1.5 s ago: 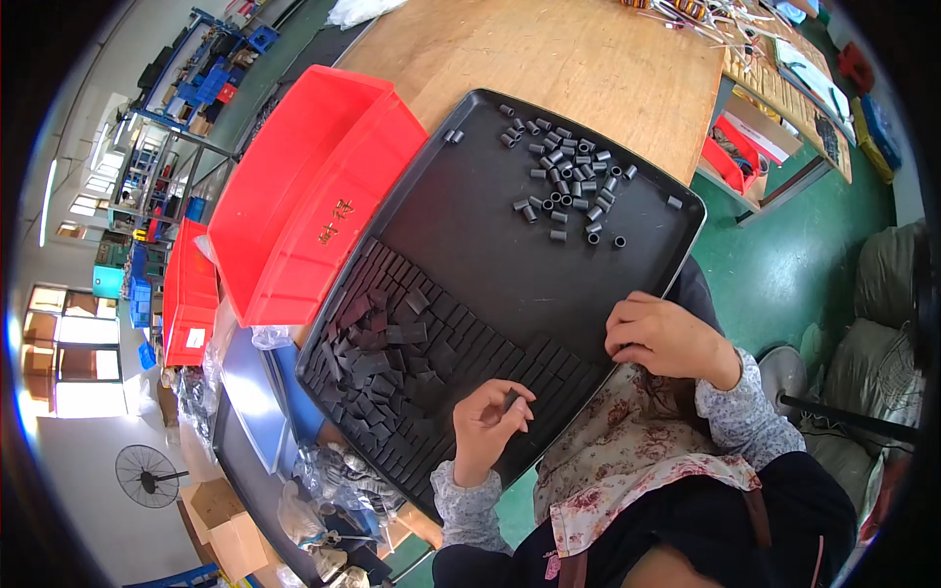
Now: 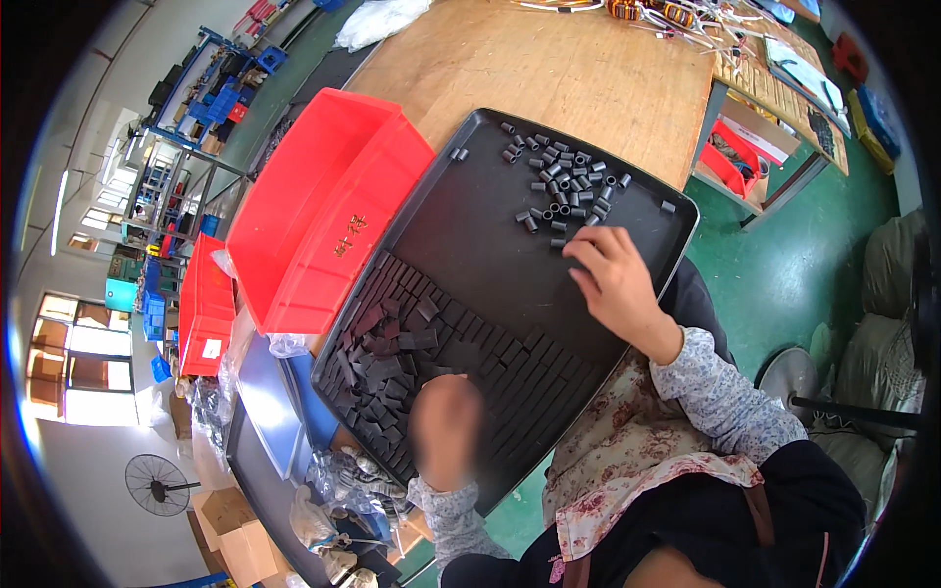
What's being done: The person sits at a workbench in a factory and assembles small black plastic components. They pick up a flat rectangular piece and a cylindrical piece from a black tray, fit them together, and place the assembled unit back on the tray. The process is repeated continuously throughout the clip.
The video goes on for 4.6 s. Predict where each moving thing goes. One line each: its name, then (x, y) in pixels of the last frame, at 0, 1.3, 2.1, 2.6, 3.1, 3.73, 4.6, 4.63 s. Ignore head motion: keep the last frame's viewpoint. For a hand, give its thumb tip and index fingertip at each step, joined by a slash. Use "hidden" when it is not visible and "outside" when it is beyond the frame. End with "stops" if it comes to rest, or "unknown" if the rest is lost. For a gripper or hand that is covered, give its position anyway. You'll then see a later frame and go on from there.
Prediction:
flat black sleeve: hidden hidden hidden (460, 387) (458, 389) (496, 395) (509, 355) (509, 335)
small dark gray cylinder: hidden hidden hidden hidden (582, 260) (645, 291) stops
left hand: (468, 396)/(462, 381) (544, 408)/(533, 401) (490, 375)/(476, 353) (474, 382)/(463, 369) (477, 382)/(462, 374) (510, 393)/(500, 400) (516, 386)/(504, 364) (518, 384)/(504, 361)
right hand: (579, 272)/(574, 254) (533, 389)/(534, 383) (533, 322)/(529, 314) (594, 258)/(585, 239) (570, 310)/(567, 295) (540, 360)/(544, 350) (527, 349)/(526, 339) (527, 337)/(526, 328)

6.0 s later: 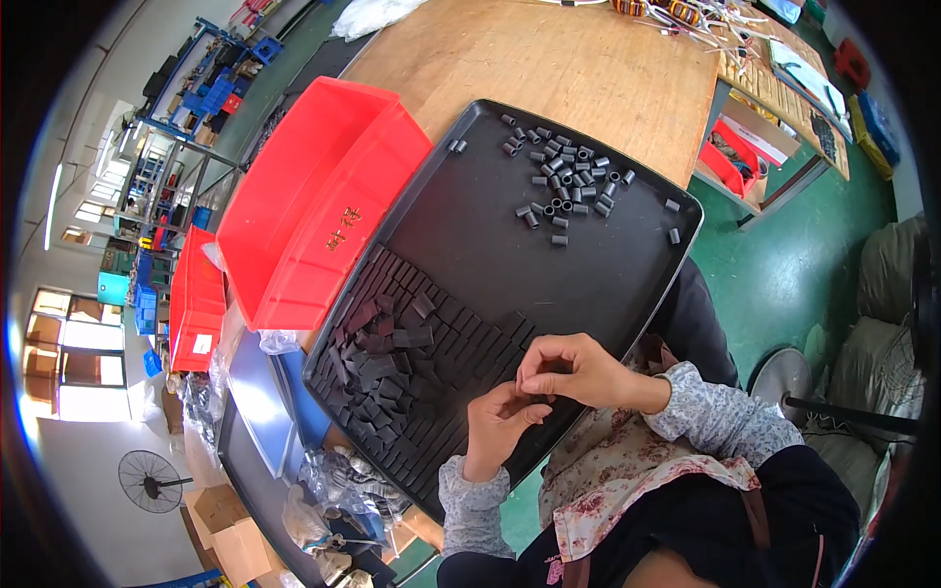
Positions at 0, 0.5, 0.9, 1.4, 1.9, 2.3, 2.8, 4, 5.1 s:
flat black sleeve: hidden hidden (485, 412) (516, 401) (523, 402) (522, 413) (503, 386) hidden hidden
small dark gray cylinder: hidden hidden hidden (538, 320) (520, 387) (517, 405) hidden hidden hidden
left hand: (543, 404)/(540, 388) (510, 400)/(495, 380) (512, 409)/(496, 407) (530, 399)/(519, 404) (535, 411)/(523, 407) (543, 424)/(525, 417) (515, 411)/(504, 395) (538, 375)/(533, 357) (470, 375)/(450, 360)
right hand: (529, 384)/(532, 382) (529, 342)/(526, 329) (522, 301)/(514, 289) (543, 327)/(547, 314) (526, 386)/(528, 380) (521, 398)/(519, 392) (508, 370)/(504, 363) (543, 308)/(544, 294) (504, 310)/(497, 297)

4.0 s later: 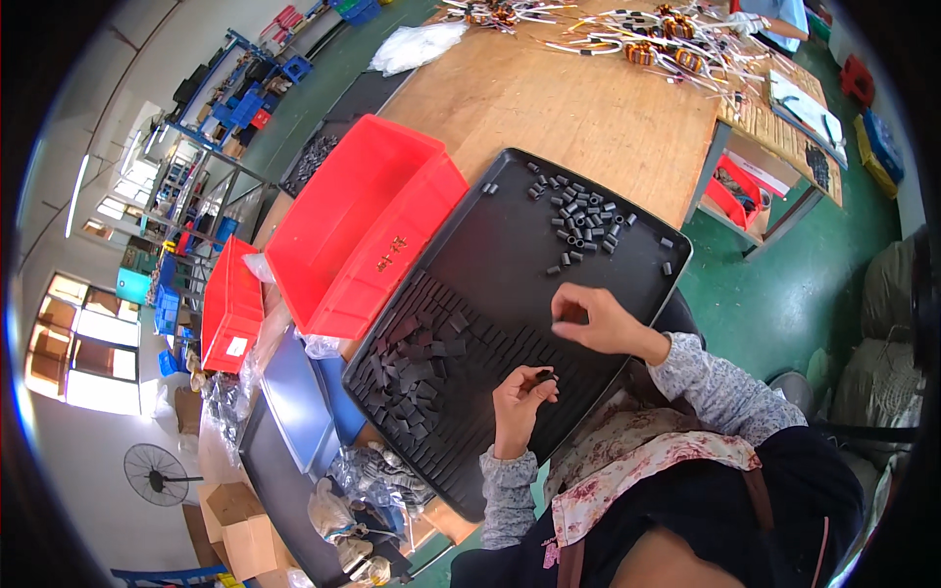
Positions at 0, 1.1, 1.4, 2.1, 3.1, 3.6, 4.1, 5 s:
flat black sleeve: hidden hidden (481, 392) (542, 370) hidden hidden hidden hidden
flat black sleeve: hidden hidden hidden hidden hidden (481, 366) (512, 360) (521, 366)
left hand: (552, 383)/(548, 369) (494, 383)/(478, 370) (495, 384)/(485, 383) (548, 373)/(548, 366) (467, 339)/(447, 321) (500, 364)/(487, 356) (505, 362)/(497, 361) (522, 370)/(520, 361)
right hand: (558, 328)/(559, 316) (525, 329)/(520, 318) (587, 370)/(579, 357) (572, 352)/(575, 341) (500, 322)/(500, 316) (566, 291)/(557, 273) (522, 347)/(523, 333) (525, 364)/(526, 354)

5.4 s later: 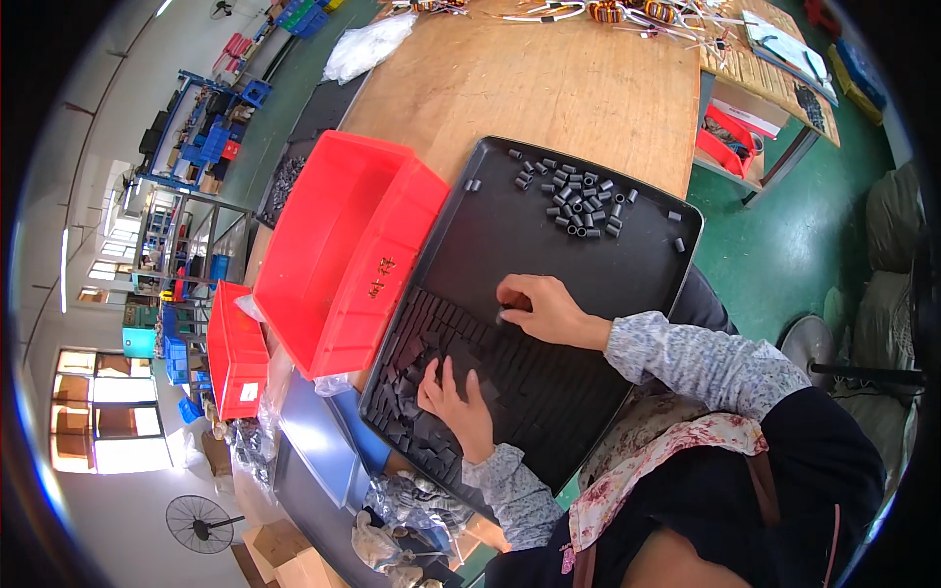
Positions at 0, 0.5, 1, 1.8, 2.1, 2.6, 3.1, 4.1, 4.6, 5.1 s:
flat black sleeve: hidden (484, 379) (541, 373) hidden hidden hidden hidden hidden hidden hidden
flat black sleeve: hidden hidden hidden hidden (492, 401) (526, 381) (537, 375) hidden hidden hidden
flat black sleeve: hidden hidden hidden hidden hidden hidden hidden hidden (501, 391) (528, 382)
small dark gray cylinder: (564, 285) (552, 323) (539, 363) hidden hidden hidden hidden hidden hidden hidden
left hand: (472, 374)/(455, 360) (492, 376)/(485, 378) (547, 378)/(538, 366) (509, 393)/(486, 384) (511, 389)/(498, 389) (538, 374)/(531, 379) (539, 377)/(536, 369) (458, 391)/(444, 381) (503, 384)/(498, 375) (536, 383)/(524, 376)
right hand: (510, 320)/(509, 307) (557, 334)/(551, 319) (544, 358)/(546, 350) (496, 305)/(497, 297) (534, 274)/(527, 256) (569, 289)/(564, 277) (531, 370)/(532, 366) (490, 310)/(486, 302) (617, 279)/(610, 266) (552, 353)/(550, 341)

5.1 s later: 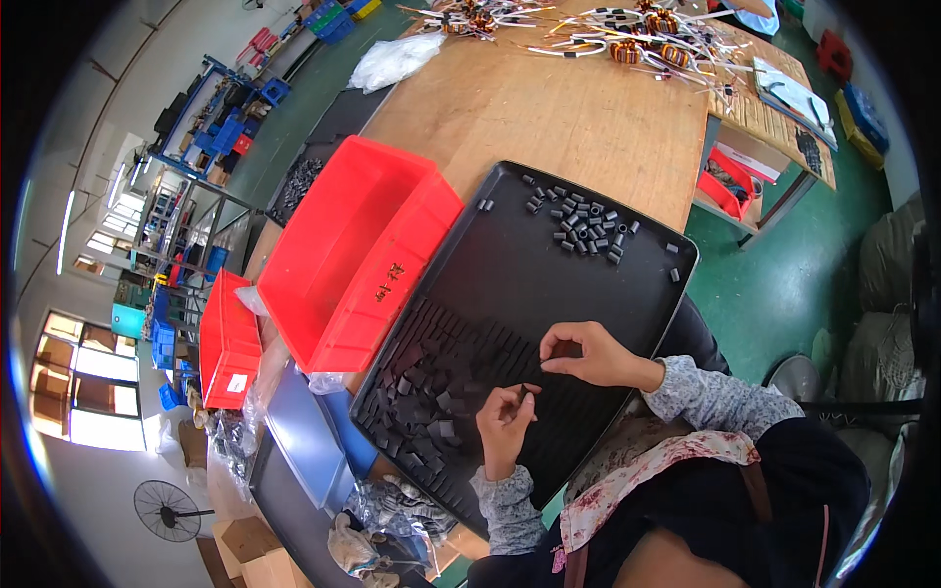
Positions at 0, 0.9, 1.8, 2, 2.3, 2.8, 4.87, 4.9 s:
flat black sleeve: (522, 395) (490, 355) hidden hidden hidden hidden hidden hidden
flat black sleeve: hidden hidden hidden (477, 413) (518, 402) (530, 398) hidden hidden
small dark gray cylinder: (488, 206) (488, 206) (488, 206) (488, 206) (488, 206) (488, 206) (524, 407) (522, 406)
left hand: (531, 397)/(519, 389) (493, 396)/(481, 381) (491, 394)/(488, 392) (490, 397)/(490, 398) (526, 399)/(518, 404) (541, 401)/(538, 391) (533, 415)/(527, 393) (532, 413)/(524, 390)
right hand: (548, 367)/(548, 356) (501, 352)/(501, 347) (497, 236)/(485, 227) (523, 284)/(511, 279) (554, 333)/(548, 331) (534, 396)/(531, 384) (534, 411)/(533, 398) (534, 410)/(533, 397)

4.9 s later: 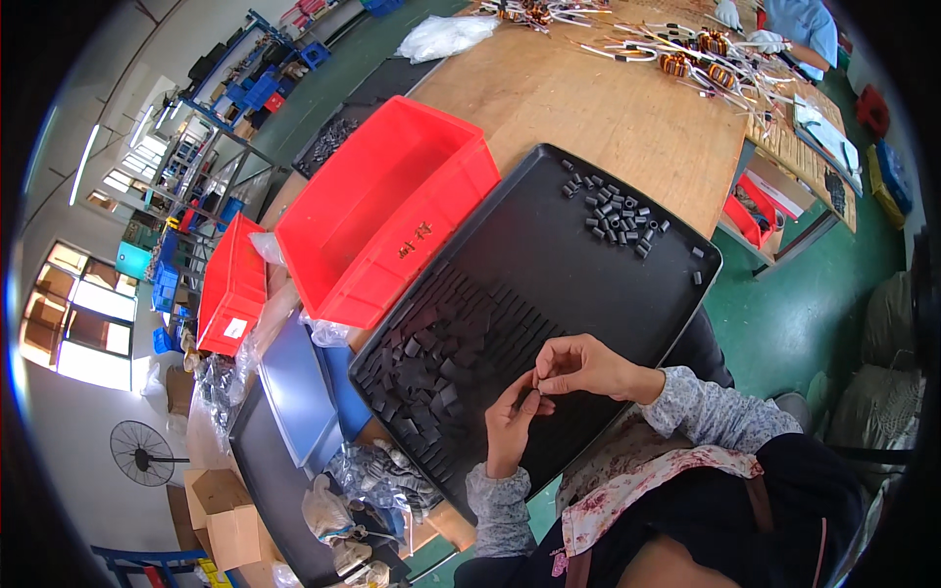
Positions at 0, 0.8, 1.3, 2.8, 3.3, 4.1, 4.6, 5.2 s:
flat black sleeve: (528, 395) (550, 395) (550, 402) hidden hidden hidden hidden hidden
flat black sleeve: hidden hidden hidden (501, 397) (569, 388) (568, 397) (578, 391) hidden
left hand: (538, 395)/(533, 371) (550, 401)/(550, 386) (551, 405)/(552, 390) (492, 389)/(493, 385) (575, 394)/(569, 378) (576, 402)/(572, 391) (582, 397)/(580, 386) (474, 278)/(476, 260)
right hand: (545, 389)/(545, 376) (554, 390)/(558, 381) (559, 400)/(558, 394) (614, 378)/(608, 367) (623, 377)/(623, 362) (588, 388)/(581, 375) (593, 388)/(588, 383) (665, 300)/(662, 282)

